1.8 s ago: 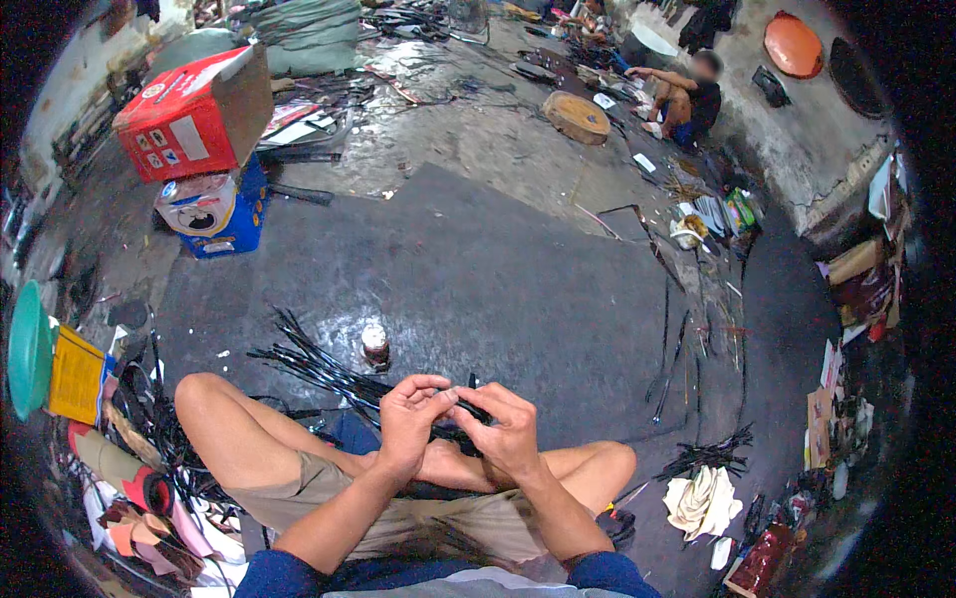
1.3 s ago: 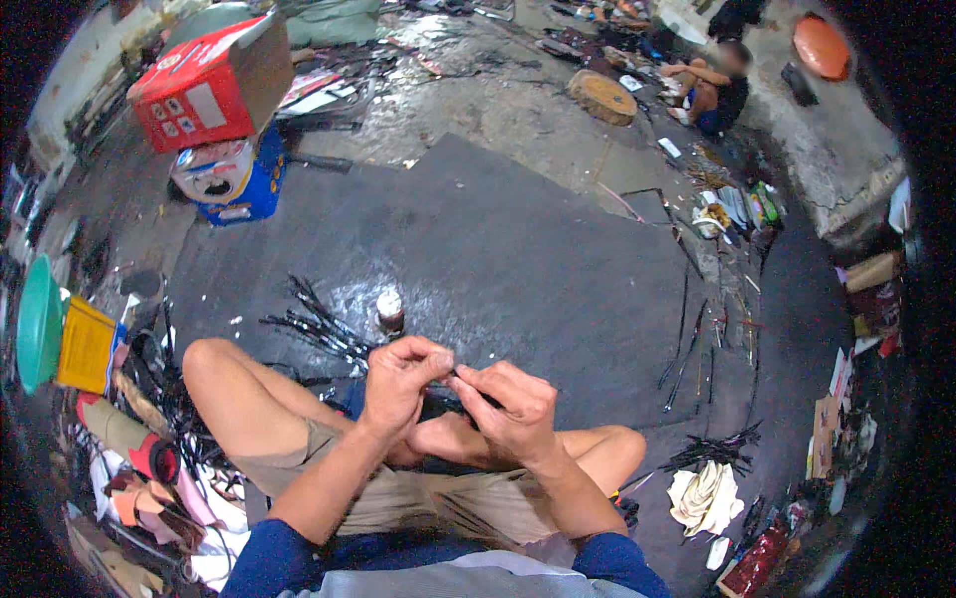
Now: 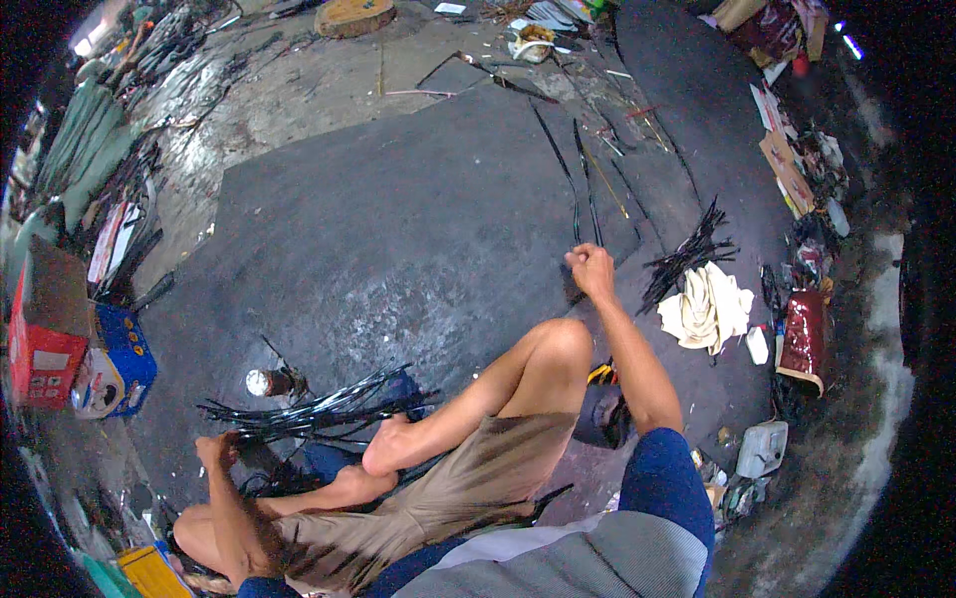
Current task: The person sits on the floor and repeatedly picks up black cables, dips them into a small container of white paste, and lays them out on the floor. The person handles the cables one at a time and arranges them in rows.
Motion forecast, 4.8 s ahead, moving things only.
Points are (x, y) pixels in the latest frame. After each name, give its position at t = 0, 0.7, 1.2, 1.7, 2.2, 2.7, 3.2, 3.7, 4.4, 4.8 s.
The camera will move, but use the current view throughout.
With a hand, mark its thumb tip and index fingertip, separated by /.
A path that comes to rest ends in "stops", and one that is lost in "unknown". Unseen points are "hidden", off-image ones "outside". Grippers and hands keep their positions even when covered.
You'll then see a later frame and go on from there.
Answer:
black cable: (566, 172) (512, 184) (366, 393) (316, 426) (257, 460) (239, 447) (336, 434) hidden hidden hidden
black cable: (587, 179) (587, 179) (587, 179) (587, 179) (587, 179) (587, 179) (581, 178) (574, 178) (539, 198) (381, 383)
left hand: (225, 432)/(221, 438) (321, 403)/(302, 380) (357, 383)/(354, 375) (313, 402)/(313, 391) (238, 424)/(240, 419) (151, 418)/(154, 417) (213, 409)/(212, 420) (199, 425)/(187, 433) (334, 387)/(319, 361) (362, 376)/(358, 368)
right hand: (567, 255)/(576, 252) (526, 239)/(529, 230) (366, 390)/(367, 375) (324, 412)/(316, 400) (306, 453)/(297, 444) (372, 443)/(366, 439) (444, 432)/(446, 421) (576, 241)/(584, 242) (540, 233)/(544, 226) (370, 390)/(370, 374)

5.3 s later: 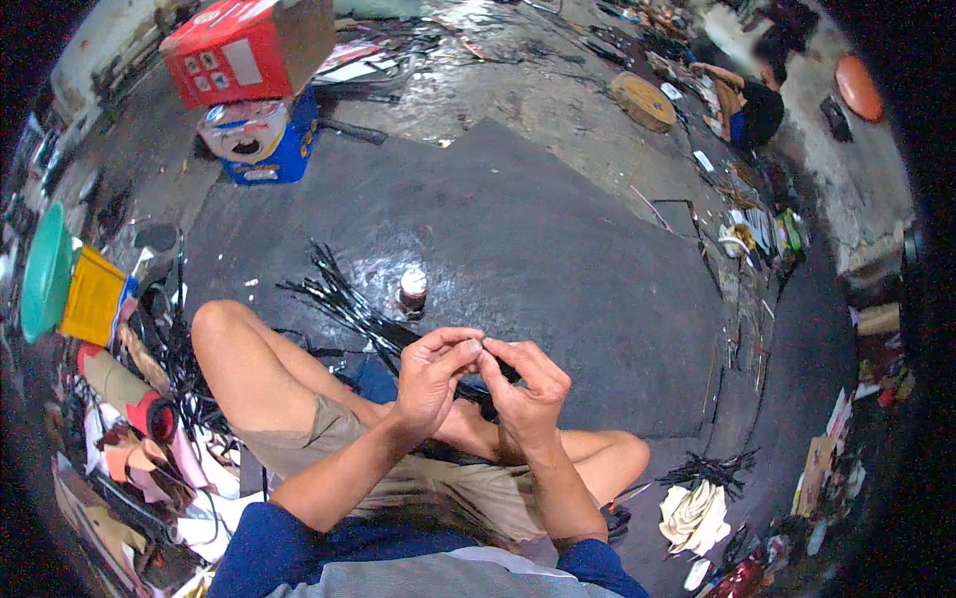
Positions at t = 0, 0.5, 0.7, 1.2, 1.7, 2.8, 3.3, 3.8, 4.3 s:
bundle of black cables: (366, 321) (366, 321) (366, 321) (366, 321) (389, 331) (408, 326) (724, 442) (728, 466) hidden
black cable: (493, 359) (424, 342) (388, 316) (361, 306) hidden hidden hidden hidden hidden
left hand: (469, 346)/(474, 333) (386, 273)/(389, 276) (317, 214)/(319, 215) (273, 206)/(270, 217) (327, 245)/(311, 223) (336, 246)/(326, 229) (319, 264)/(319, 244) (306, 264)/(310, 233) (187, 325)/(206, 281)
right hand: (483, 357)/(489, 343) (465, 379)/(473, 368) (487, 400)/(495, 392) (554, 438)/(558, 436) (427, 357)/(449, 334) (433, 358)/(439, 357) (716, 451)/(709, 456) (736, 469)/(733, 481) (702, 439)/(668, 397)

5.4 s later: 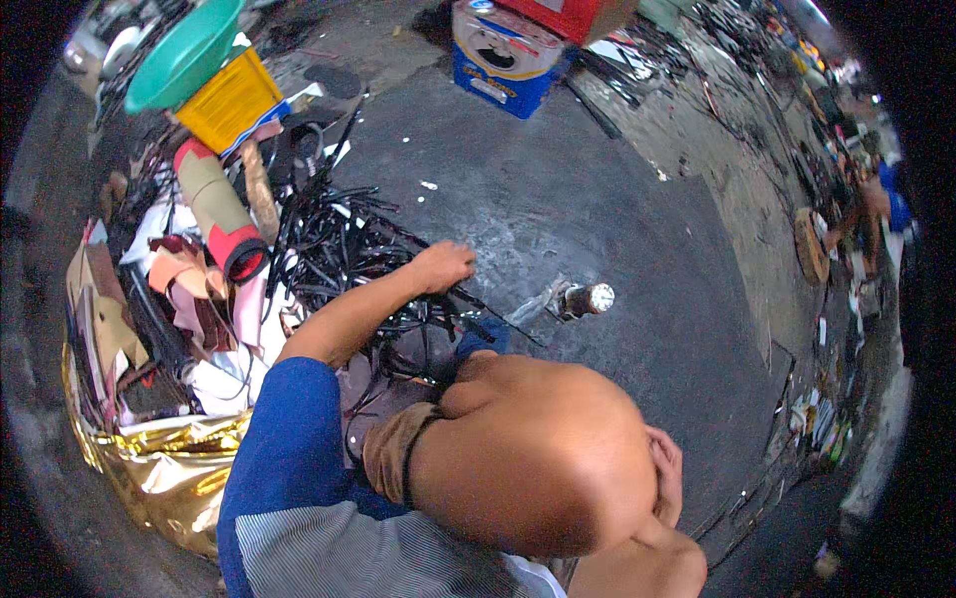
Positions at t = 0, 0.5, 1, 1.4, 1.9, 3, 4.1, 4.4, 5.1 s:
small plastic bottle with white paste: (587, 300) (588, 304) (588, 301) (615, 311) (607, 292) (569, 306) (580, 312) (571, 308) (557, 310)
black cable: (485, 306) (541, 207) (515, 235) (526, 242) (555, 291) (530, 264) (661, 349) (742, 341) (722, 376)
left hand: (455, 275)/(462, 273) (506, 245)/(503, 219) (512, 265)/(494, 245) (495, 258)/(499, 244) (544, 300)/(556, 291) (567, 316)/(596, 289) (574, 310)/(594, 293) (567, 311)/(587, 282) (345, 207)/(353, 196)
right hand: (648, 446)/(640, 434) (568, 326)/(599, 301) (568, 304)/(595, 293) (615, 305)/(613, 309) (595, 289)/(630, 282) (570, 312)/(593, 294) (743, 383)/(749, 369) (853, 365)/(850, 351) (708, 406)/(711, 417)

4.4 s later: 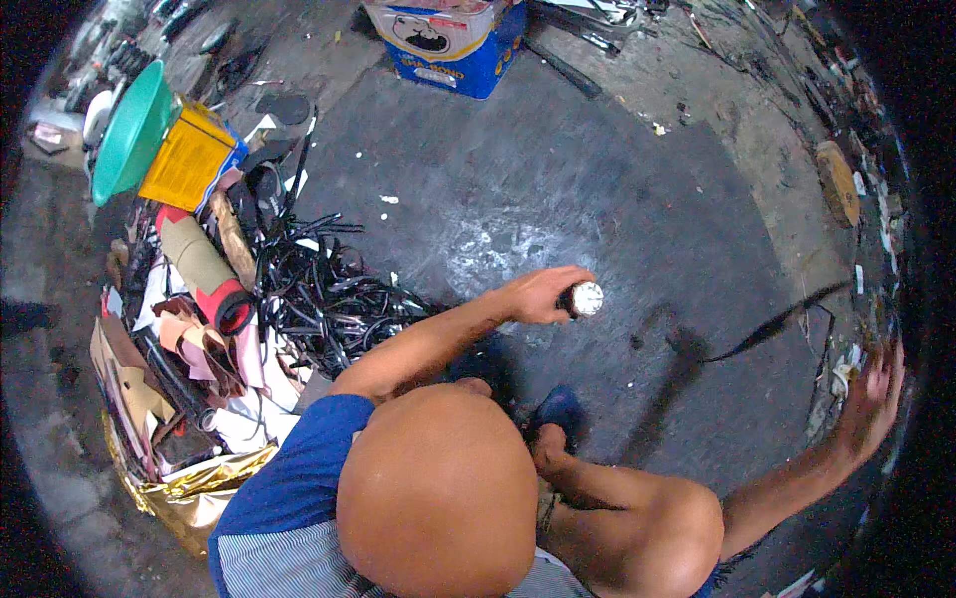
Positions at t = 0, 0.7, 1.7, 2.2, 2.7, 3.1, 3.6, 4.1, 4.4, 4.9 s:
small plastic bottle with white paste: (583, 299) (569, 302) (619, 298) (620, 304) (575, 298) stops
black cable: (777, 321) (765, 360) (759, 341) stops
black cable: hidden hidden (558, 298) (557, 301) (466, 274) (472, 279) (708, 350) (831, 282) (769, 304) (744, 320)
black cable: hidden hidden hidden hidden hidden hidden hidden hidden (428, 197) (448, 240)
left hand: (569, 313)/(590, 277) (328, 230)/(335, 217) (565, 302)/(575, 294) (551, 292)/(561, 270) (571, 315)/(589, 280) (574, 313)/(589, 281) (572, 307)/(585, 279) (491, 220)/(476, 192) (422, 212)/(414, 200) (508, 248)/(498, 248)
right hand: (896, 368)/(893, 349) (742, 394)/(745, 407) (606, 300)/(643, 295) (602, 309)/(639, 300) (570, 319)/(597, 288) (589, 310)/(602, 302) (804, 407)/(815, 379) (902, 300)/(906, 307) (781, 358)/(777, 368) (586, 329)/(616, 310)

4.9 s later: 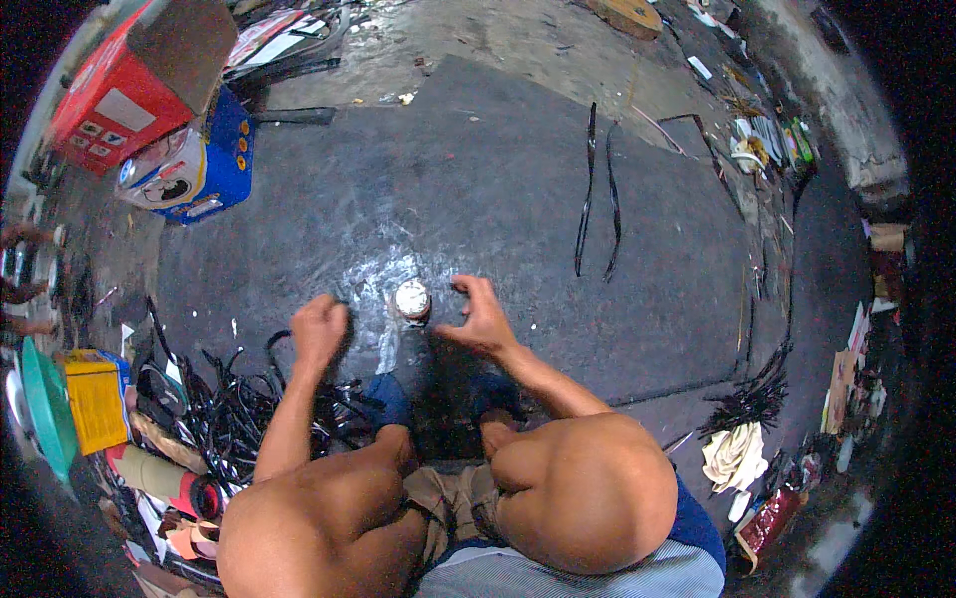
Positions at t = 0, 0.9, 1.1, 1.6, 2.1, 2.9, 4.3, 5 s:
small plastic bottle with white paste: (412, 302) (447, 274) (487, 272) (418, 299) (421, 304) (419, 301) (468, 265) (480, 272)
black cable: (284, 341) (359, 333) (373, 324) (359, 312) (420, 301) (555, 171) (487, 185) (487, 185)
left hand: (332, 309)/(326, 315) (393, 338)/(406, 311) (398, 329)/(406, 319) (403, 310)/(404, 290) (419, 316)/(417, 284) (391, 316)/(384, 275) (399, 315)/(400, 296) (394, 315)/(395, 314)
right hand: (445, 318)/(458, 283) (435, 289)/(463, 258) (470, 284)/(502, 259) (419, 319)/(425, 279) (439, 300)/(445, 287) (701, 49)/(685, 33) (452, 274)/(479, 252) (466, 282)/(497, 257)

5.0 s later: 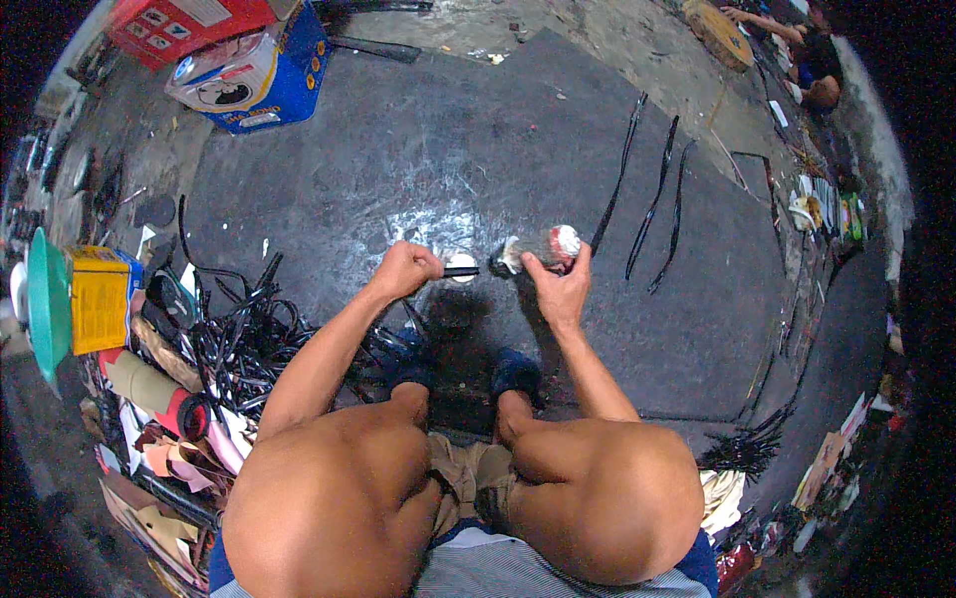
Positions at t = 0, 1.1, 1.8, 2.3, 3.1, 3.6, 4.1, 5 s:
small plastic bottle with white paste: (541, 250) (466, 262) (474, 264) (474, 264) (502, 242) (537, 247) (464, 261) (476, 264)
black cable: (453, 272) (501, 259) (661, 117) (601, 144) (581, 163) stops
black cable: hidden hidden hidden (269, 278) (434, 282) (452, 269) (441, 271) (610, 267)
left hand: (439, 272)/(439, 271) (459, 275)/(467, 243) (356, 245)/(339, 221) (258, 294)/(250, 292) (440, 276)/(451, 260) (438, 276)/(439, 275) (462, 275)/(467, 239) (464, 277)/(477, 245)
right hand: (524, 256)/(559, 240) (522, 258)/(535, 246) (778, 50)/(777, 39) (615, 200)/(619, 200) (490, 251)/(526, 223) (522, 256)/(558, 232) (467, 281)/(482, 238) (767, 283)/(782, 230)

